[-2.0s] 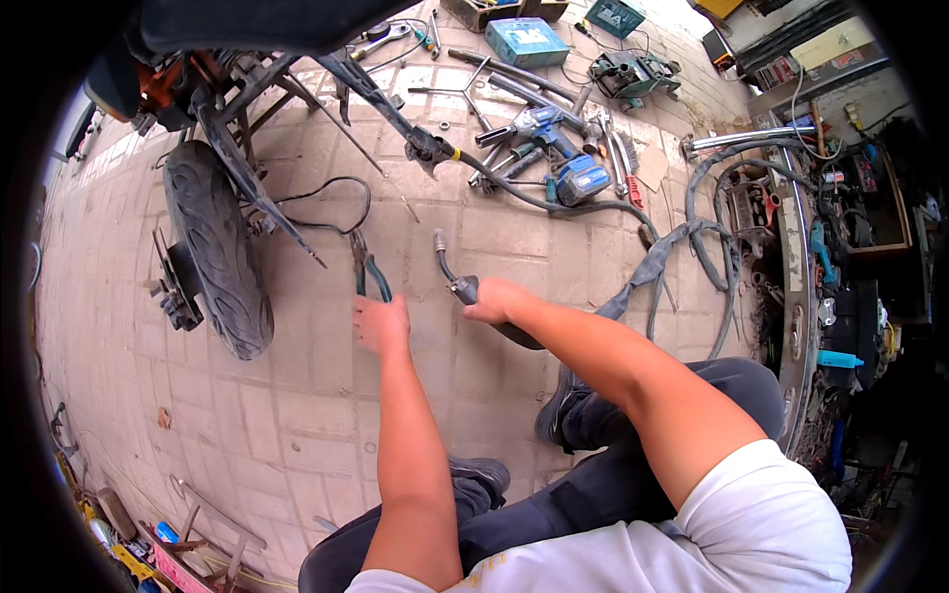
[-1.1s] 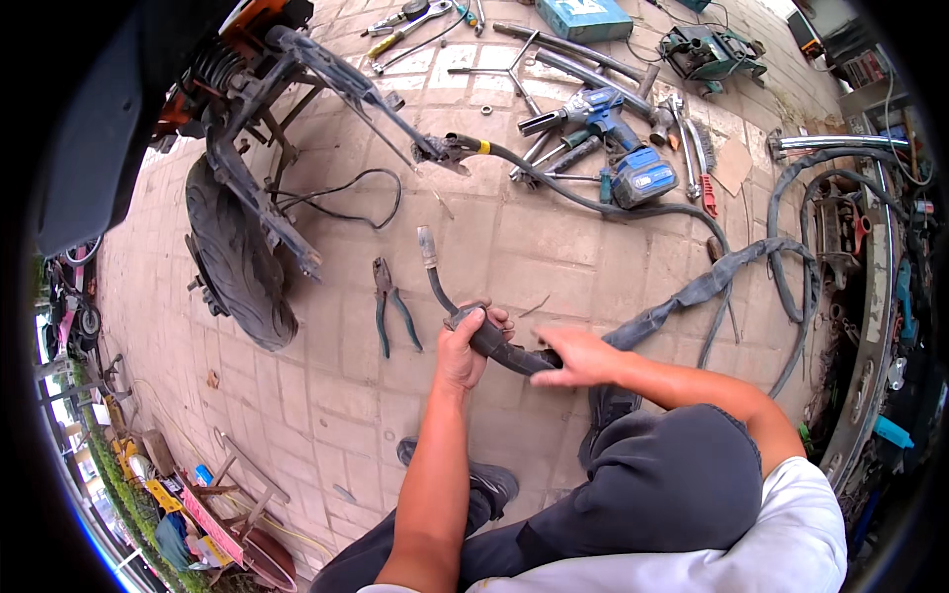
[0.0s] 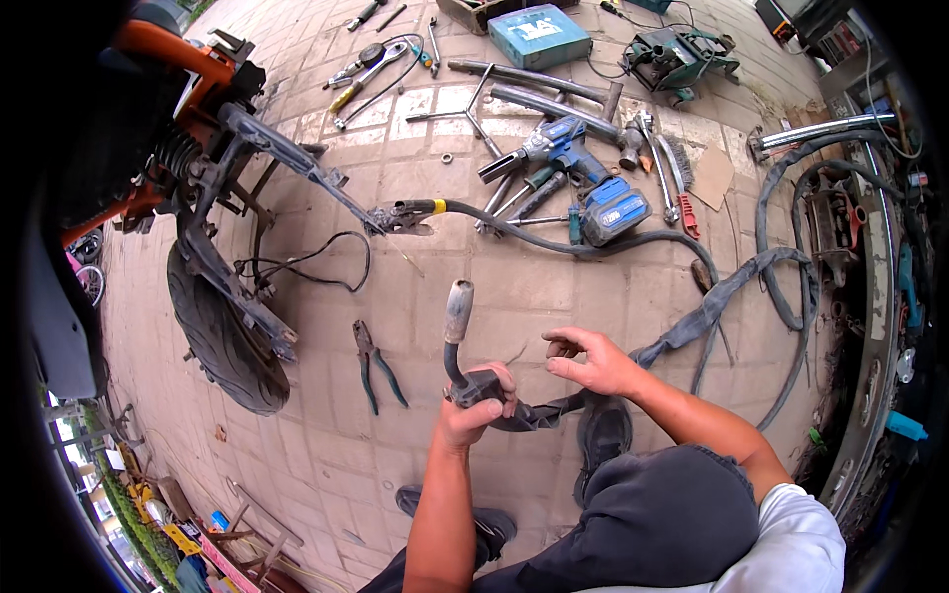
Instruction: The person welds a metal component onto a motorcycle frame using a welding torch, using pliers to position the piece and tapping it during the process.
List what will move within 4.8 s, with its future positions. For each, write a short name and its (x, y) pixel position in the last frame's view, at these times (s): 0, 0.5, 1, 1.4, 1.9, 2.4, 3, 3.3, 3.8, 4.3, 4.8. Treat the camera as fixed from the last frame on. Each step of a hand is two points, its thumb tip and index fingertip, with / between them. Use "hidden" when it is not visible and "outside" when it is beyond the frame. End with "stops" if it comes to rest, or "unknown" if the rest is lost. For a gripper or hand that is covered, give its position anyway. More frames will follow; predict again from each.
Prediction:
black welding torch: (474, 388) (472, 395) (458, 364) (432, 343) (440, 345) (447, 355) (440, 292) (435, 157) (429, 161) (440, 218) (443, 199)
yellow-and-black cutting pliers: hidden hidden hidden hidden hidden hidden hidden hidden hidden (472, 7) outside
blue cordless impact wrench: (581, 169) (581, 169) (581, 169) (581, 169) (584, 169) (624, 161) (613, 169) stops
left hand: (496, 410)/(507, 388) (490, 428)/(508, 407) (483, 374)/(485, 361) (459, 357)/(456, 340) (464, 349)/(460, 345) (472, 362)/(471, 355) (471, 297)/(470, 292) (476, 157)/(469, 170) (461, 150)/(461, 158) (473, 204)/(461, 210) (477, 188)/(464, 194)
right hand: (549, 369)/(546, 342) (544, 349)/(534, 325) (552, 332)/(549, 314) (597, 381)/(615, 368) (592, 249)/(625, 193) (647, 224)/(661, 174) (646, 291)/(661, 257) outside (535, 20)/(545, 21) (470, 12)/(480, 15) outside/(495, 0)

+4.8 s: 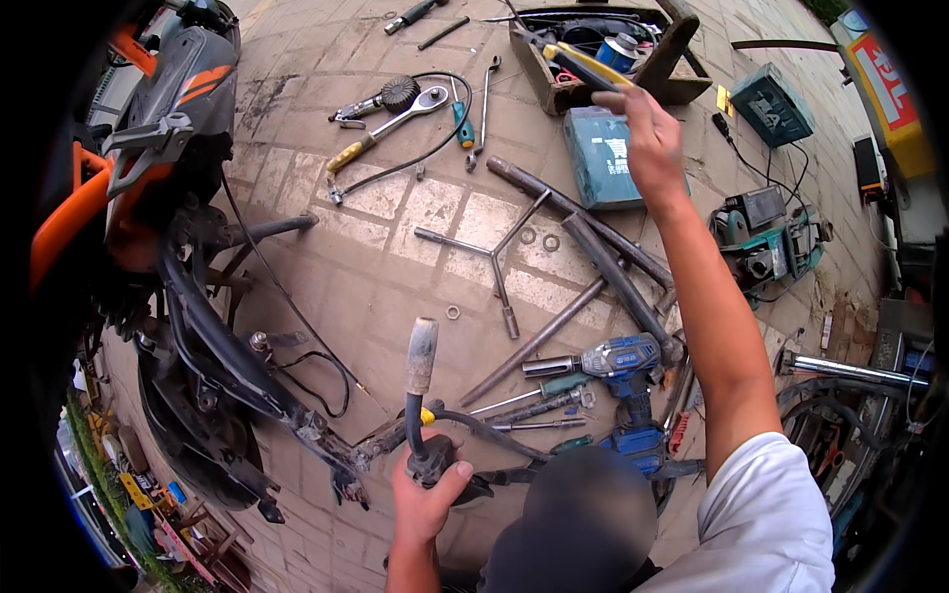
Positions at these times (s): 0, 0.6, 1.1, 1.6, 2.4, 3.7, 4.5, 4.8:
black welding torch: (430, 458) (444, 475) (409, 507) (410, 514) (412, 528) stops
yellow-and-black cutting pliers: (587, 68) (488, 458) (530, 463) (510, 469) (530, 496) (500, 494) (520, 493) (488, 515)
left hand: (467, 468)/(454, 442) (479, 497)/(481, 460) (439, 525)/(444, 497) (437, 533)/(439, 513) (430, 553)/(443, 528) (435, 548)/(442, 527) stops
right hand: (632, 93)/(599, 100) (504, 501)/(533, 467) (525, 502)/(515, 480) (533, 503)/(516, 478) (582, 511)/(553, 508) (528, 520)/(513, 502) (552, 520)/(535, 501) (513, 555)/(492, 545)

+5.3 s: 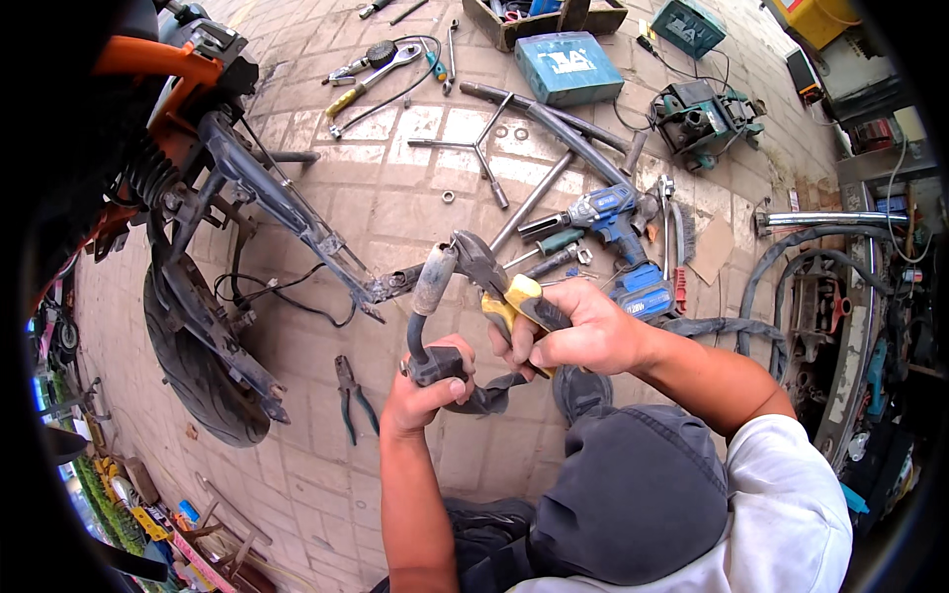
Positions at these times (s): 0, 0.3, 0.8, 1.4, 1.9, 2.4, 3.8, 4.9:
black welding torch: (434, 366) (436, 362) (438, 364) (436, 364) (434, 366) (438, 364) (431, 362) (437, 331)
yellow-and-black cutting pliers: (507, 295) (518, 261) (512, 265) (496, 288) (492, 292) (503, 261) (501, 235) (578, 102)
left hand: (461, 389)/(467, 371) (461, 387)/(467, 370) (462, 388)/(468, 369) (458, 387)/(468, 367) (455, 389)/(467, 369) (462, 389)/(469, 369) (456, 386)/(467, 363) (458, 337)/(459, 322)
right hand: (547, 354)/(526, 349) (542, 303)/(524, 284) (541, 307)/(521, 290) (531, 350)/(506, 339) (521, 352)/(495, 345) (534, 305)/(510, 277) (540, 279)/(523, 239) (591, 140)/(571, 131)

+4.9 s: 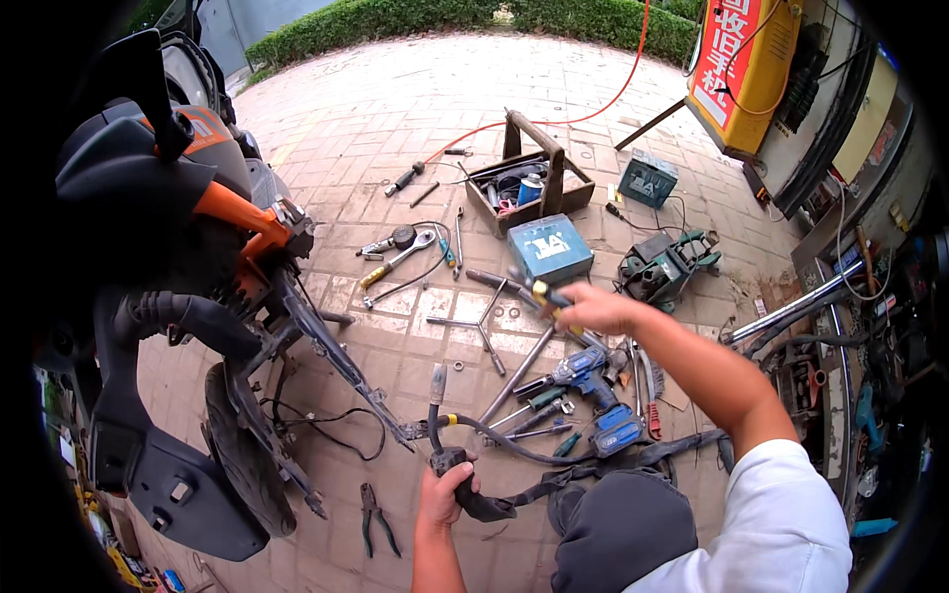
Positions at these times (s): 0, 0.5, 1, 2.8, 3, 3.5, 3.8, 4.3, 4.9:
black welding torch: (449, 463) (450, 456) (447, 446) (509, 455) (519, 454) (532, 454) (520, 463) (511, 472) (510, 472)
green-handled pliers: (372, 511) (372, 511) (372, 511) (367, 509) (378, 510) (346, 460) (389, 513) (423, 548) (424, 547)
yellow-and-black cutting pliers: (544, 295) (581, 423) hidden hidden hidden (587, 510) stops
left hand: (465, 467)/(466, 458) (469, 461)/(470, 452) (461, 443)/(464, 439) (369, 543)/(334, 517) (369, 550)/(336, 516) (349, 503)/(320, 470) (396, 561)/(401, 526) (427, 556)/(435, 562) (428, 553)/(433, 558)
right hand: (556, 321)/(543, 314) (590, 441)/(590, 438) (616, 447)/(622, 416) (490, 478)/(495, 465) (498, 483)/(500, 463) (519, 485)/(516, 468) (508, 494)/(502, 474) (498, 501)/(493, 482) (496, 501)/(492, 482)

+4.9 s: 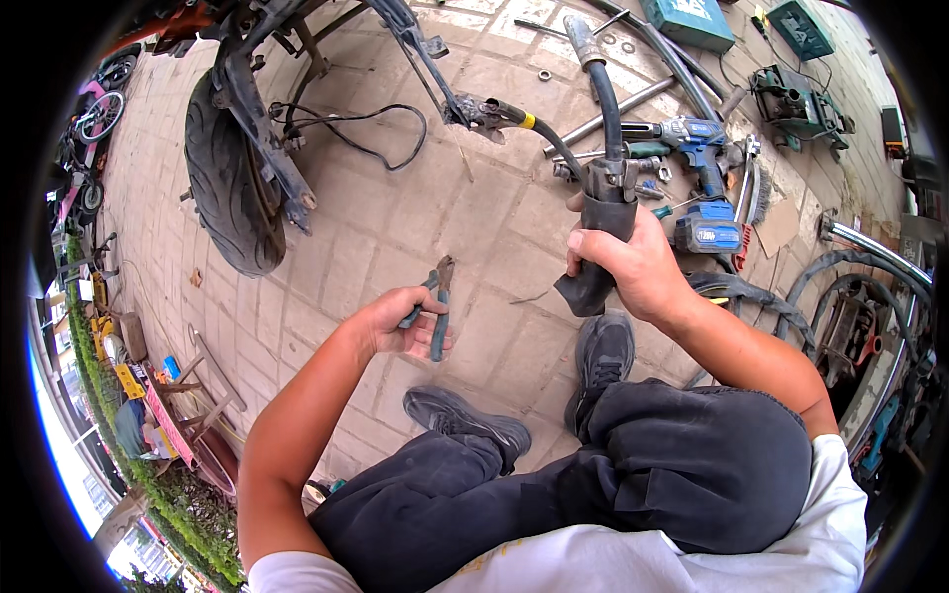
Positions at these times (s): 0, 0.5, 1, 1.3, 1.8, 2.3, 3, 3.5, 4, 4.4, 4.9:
black welding torch: (608, 205) (606, 206) (605, 207) (603, 209) (604, 209) (568, 186) (550, 146) (518, 167) (489, 166) (464, 149) (494, 150)
green-handled pliers: (437, 298) (432, 297) (433, 297) (432, 298) (426, 258) (409, 109) (440, 110) (438, 114) (443, 126) (438, 123) (430, 123)
left hand: (441, 307)/(444, 316) (434, 307)/(443, 319) (434, 307)/(441, 318) (435, 308)/(440, 318) (435, 297)/(440, 286) (445, 130)/(463, 145) (476, 125)/(482, 142) (487, 131)/(488, 144) (514, 150)/(505, 141) (513, 145)/(497, 140) (519, 142)/(496, 139)
right hand: (576, 240)/(572, 213) (576, 243)/(571, 217) (574, 244)/(571, 219) (571, 246)/(568, 221) (571, 243)/(568, 219) (581, 193)/(568, 184) (545, 143)/(548, 144) (495, 184)/(519, 160) (470, 185)/(497, 147) (438, 174)/(474, 154) (473, 147)/(495, 153)

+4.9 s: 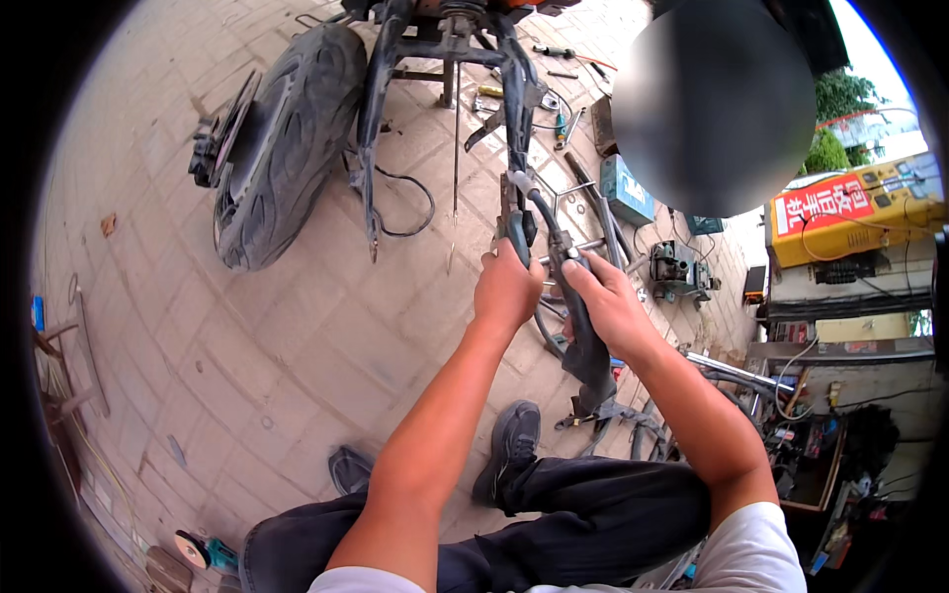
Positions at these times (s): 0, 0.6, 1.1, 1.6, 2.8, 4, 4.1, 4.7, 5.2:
black welding torch: (569, 270) (604, 202) (607, 205) (601, 211) (567, 244) (561, 246) (560, 246) (563, 245) (599, 265)
right hand: (569, 264)/(557, 270) (608, 189)/(604, 222) (608, 186)/(605, 219) (604, 195)/(601, 229) (562, 241)/(563, 261) (554, 242)/(556, 262) (553, 243)/(556, 264) (555, 241)/(556, 262) (605, 264)/(597, 279)

